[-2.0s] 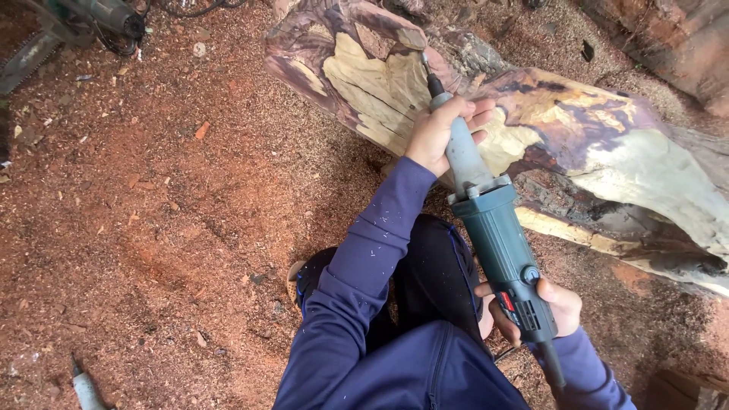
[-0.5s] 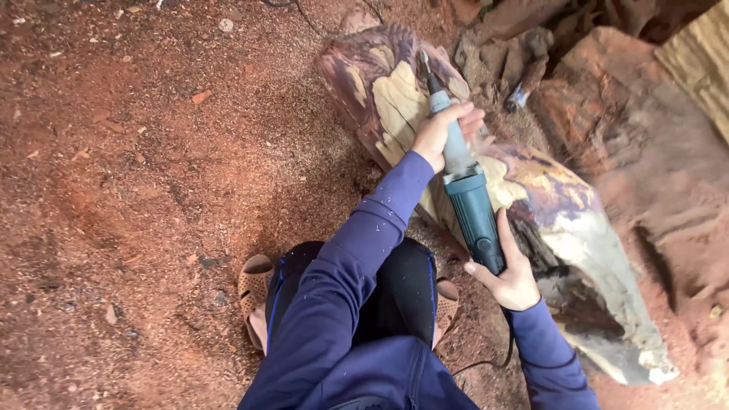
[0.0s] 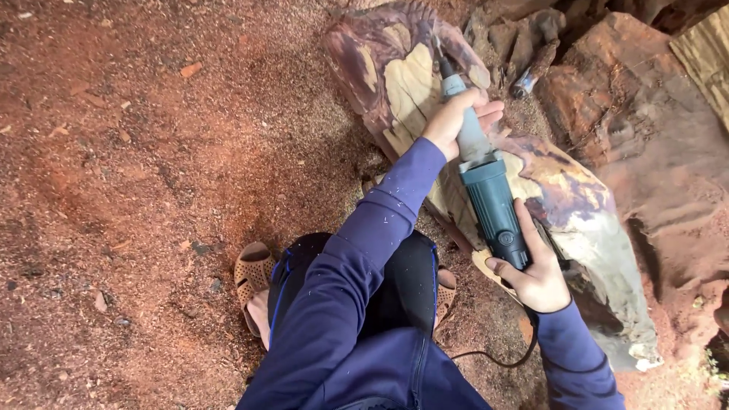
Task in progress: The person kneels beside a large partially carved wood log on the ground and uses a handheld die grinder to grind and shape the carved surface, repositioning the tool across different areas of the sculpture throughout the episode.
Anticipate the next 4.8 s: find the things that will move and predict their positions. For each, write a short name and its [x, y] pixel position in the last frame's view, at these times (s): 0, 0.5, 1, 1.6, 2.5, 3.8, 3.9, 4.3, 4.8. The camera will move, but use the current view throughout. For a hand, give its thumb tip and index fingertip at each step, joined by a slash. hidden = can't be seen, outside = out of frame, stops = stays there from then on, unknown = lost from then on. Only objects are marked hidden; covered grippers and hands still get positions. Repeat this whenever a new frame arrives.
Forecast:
left hand: [486, 97]/[486, 98] [487, 101]/[485, 99] [479, 105]/[486, 103] [478, 109]/[485, 105] [475, 110]/[480, 113] [477, 104]/[488, 101] [478, 107]/[491, 99] [475, 105]/[488, 102] [476, 112]/[485, 110]
right hand: [482, 268]/[513, 205] [480, 265]/[514, 203] [491, 271]/[517, 205] [488, 275]/[515, 208] [487, 275]/[505, 214] [496, 270]/[522, 205] [497, 269]/[522, 205] [488, 269]/[515, 204] [483, 271]/[512, 211]

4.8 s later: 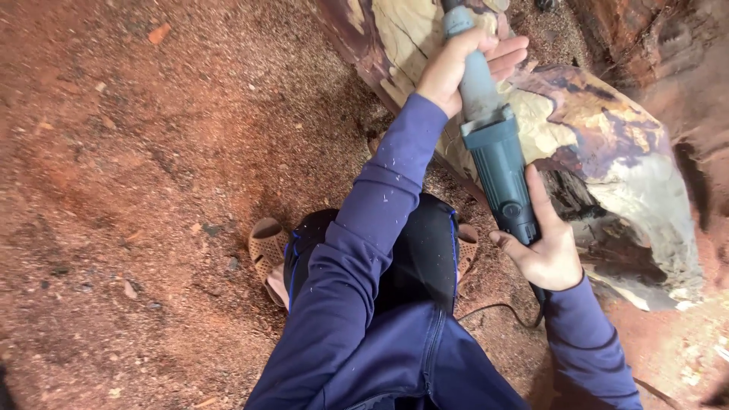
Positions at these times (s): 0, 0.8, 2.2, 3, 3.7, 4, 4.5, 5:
teal and grey die grinder: [491, 137] [510, 177] [519, 142] [514, 149] [509, 149] [508, 150] [501, 152] [492, 153]
left hand: [488, 45]/[500, 41] [515, 85]/[518, 79] [507, 34]/[507, 53] [512, 48]/[513, 58] [510, 49]/[509, 59] [507, 52]/[509, 61] [506, 53]/[507, 62] [500, 56]/[502, 64]
right hand: [498, 239]/[533, 169] [518, 287]/[532, 207] [538, 263]/[567, 175] [521, 261]/[557, 184] [510, 257]/[551, 183] [504, 256]/[546, 184] [490, 252]/[533, 186] [479, 247]/[520, 186]

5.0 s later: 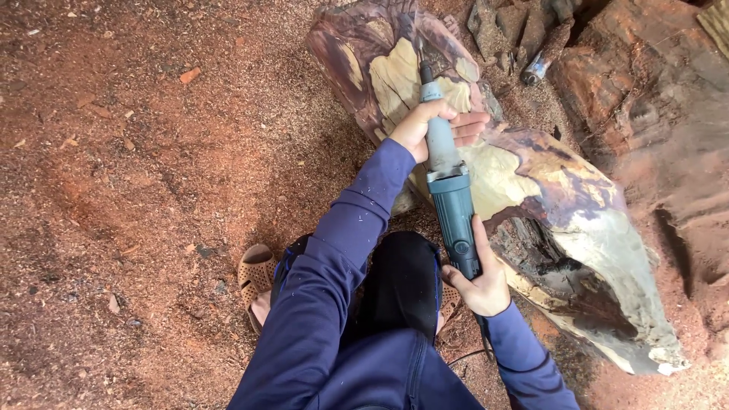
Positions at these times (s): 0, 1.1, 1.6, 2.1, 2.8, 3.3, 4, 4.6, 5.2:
teal and grey die grinder: [450, 187] [446, 202] [447, 210] [451, 208] [431, 194] [434, 195] [437, 198] [443, 189] [448, 184]
left hand: [453, 111]/[455, 117] [457, 125]/[466, 122] [454, 133]/[465, 131] [459, 128]/[469, 127] [443, 116]/[438, 120] [450, 119]/[443, 116] [458, 127]/[451, 125] [455, 116]/[448, 116] [462, 112]/[455, 111]
right hand: [442, 271]/[475, 217] [537, 336]/[544, 279] unknown

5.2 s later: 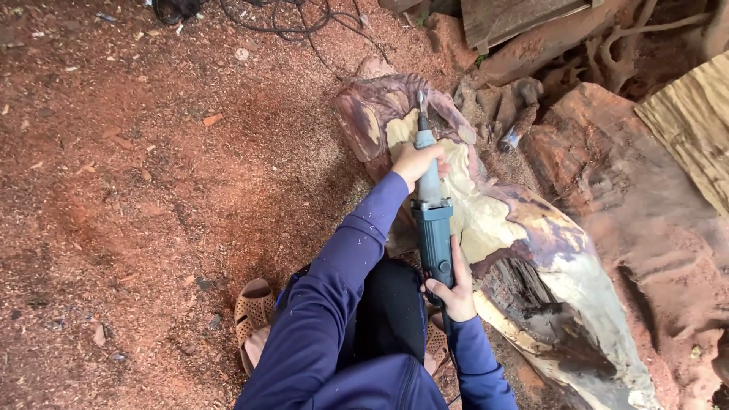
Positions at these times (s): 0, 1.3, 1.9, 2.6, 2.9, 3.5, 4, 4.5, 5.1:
teal and grey die grinder: [433, 216] [431, 216] [432, 217] [436, 217] [434, 227] [429, 225] [431, 225] [437, 226] [463, 222]
left hand: [443, 155]/[437, 156] [446, 154]/[434, 154] [447, 159]/[439, 156] [443, 154]/[437, 156] [452, 167]/[444, 167] [441, 163]/[435, 168] [447, 164]/[435, 164] [445, 165]/[442, 168] [462, 158]/[460, 167]
right hand: [427, 279]/[455, 237] [430, 282]/[457, 238] [426, 284]/[456, 239] [435, 285]/[461, 238] [428, 297]/[459, 253] [425, 290]/[453, 246] [427, 290]/[454, 247] [436, 294]/[463, 249] [465, 309]/[487, 250]

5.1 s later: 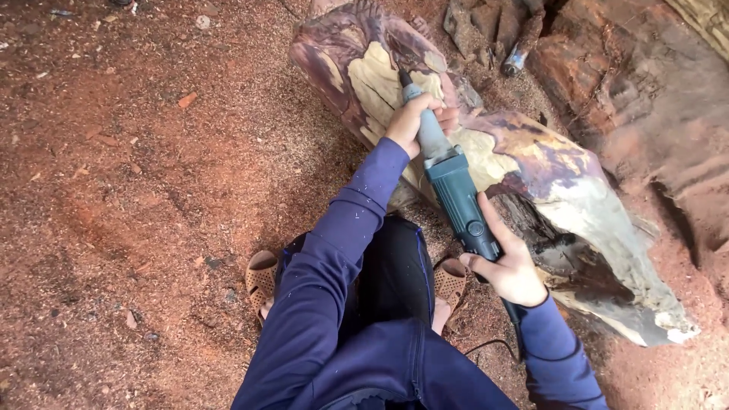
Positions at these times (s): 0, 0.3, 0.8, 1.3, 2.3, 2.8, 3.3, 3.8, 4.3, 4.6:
teal and grey die grinder: [448, 171] [445, 171] [435, 177] [434, 180] [449, 159] [443, 166] [437, 170] stops
left hand: [440, 100]/[440, 111] [437, 103]/[436, 112] [433, 108]/[432, 115] [429, 111]/[428, 118] [432, 91]/[445, 107] [430, 100]/[433, 109] [428, 103]/[427, 110] [424, 104]/[426, 111] [430, 100]/[429, 110] [430, 104]/[431, 114]
right hand: [457, 262]/[475, 198] [459, 259]/[475, 198] [439, 256]/[459, 201] [439, 253]/[457, 204] [481, 251]/[482, 181] [470, 254]/[476, 191] [459, 253]/[468, 195] [449, 251]/[461, 197] stops

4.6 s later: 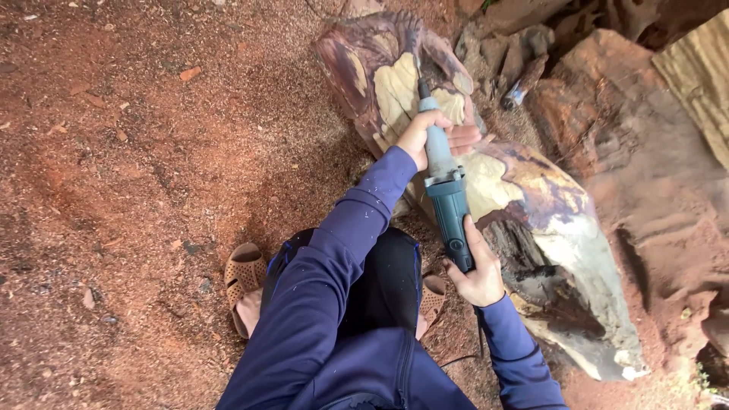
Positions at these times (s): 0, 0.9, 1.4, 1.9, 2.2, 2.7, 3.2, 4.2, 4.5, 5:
teal and grey die grinder: [445, 190] [449, 190] [476, 186] [480, 182] [478, 182] [485, 186] [491, 186] [489, 185] [482, 181] [487, 198]
left hand: [452, 120]/[450, 130] [458, 120]/[454, 125] [474, 110]/[478, 117] [476, 107]/[479, 117] [478, 109]/[479, 118] [486, 111]/[485, 113] [494, 110]/[489, 113] [488, 109]/[488, 118] [481, 108]/[481, 116] [493, 124]/[499, 123]
right hand: [442, 261]/[467, 216] [444, 266]/[470, 219] [478, 269]/[502, 214] [482, 270]/[508, 211] [480, 270]/[505, 210] [489, 272]/[513, 212] [491, 272]/[519, 213] [492, 272]/[519, 210] [484, 268]/[511, 207] [489, 284]/[517, 225]

